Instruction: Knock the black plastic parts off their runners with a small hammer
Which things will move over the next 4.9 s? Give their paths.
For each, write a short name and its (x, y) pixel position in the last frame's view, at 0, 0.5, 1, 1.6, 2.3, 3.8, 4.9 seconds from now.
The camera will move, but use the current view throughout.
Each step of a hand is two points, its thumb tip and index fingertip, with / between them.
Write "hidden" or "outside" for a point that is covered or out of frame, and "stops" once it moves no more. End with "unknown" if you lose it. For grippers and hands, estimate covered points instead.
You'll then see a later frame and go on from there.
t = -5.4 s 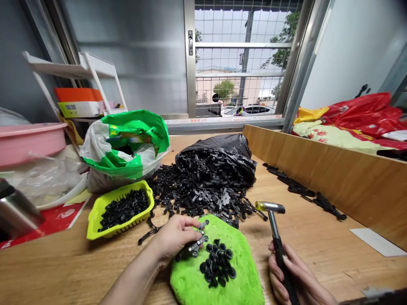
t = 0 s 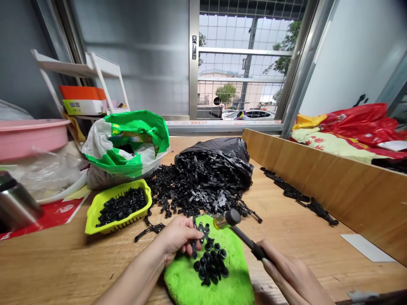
small hammer with yellow tip: hidden hidden (244, 249) (238, 249) (253, 244) (259, 241) (257, 244)

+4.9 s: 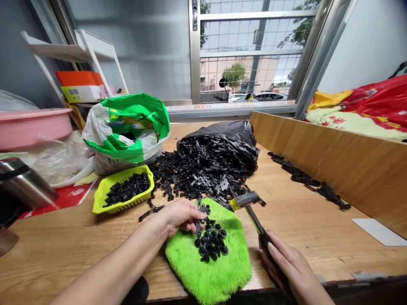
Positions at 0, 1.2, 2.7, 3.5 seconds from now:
small hammer with yellow tip: (258, 226) (237, 231) (250, 224) (238, 223)
black plastic runner with round parts: (201, 216) (201, 213) (207, 208) (207, 210)
left hand: (210, 217)/(200, 220) (206, 219)/(203, 221) (206, 200)/(204, 201) (207, 201)/(203, 201)
right hand: (268, 245)/(256, 236) (257, 244)/(257, 251) (260, 239)/(252, 239) (252, 235)/(253, 244)

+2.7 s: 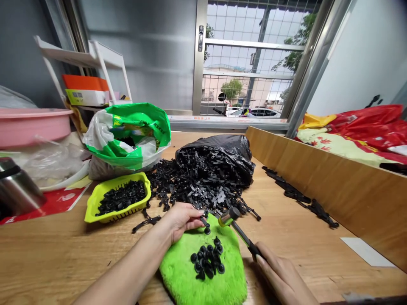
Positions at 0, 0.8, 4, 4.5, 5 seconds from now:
small hammer with yellow tip: (245, 239) (235, 237) hidden hidden (277, 236)
black plastic runner with round parts: (204, 220) (203, 223) (171, 256) hidden hidden
left hand: (203, 212)/(201, 213) (203, 213)/(200, 213) (174, 244)/(172, 262) unknown

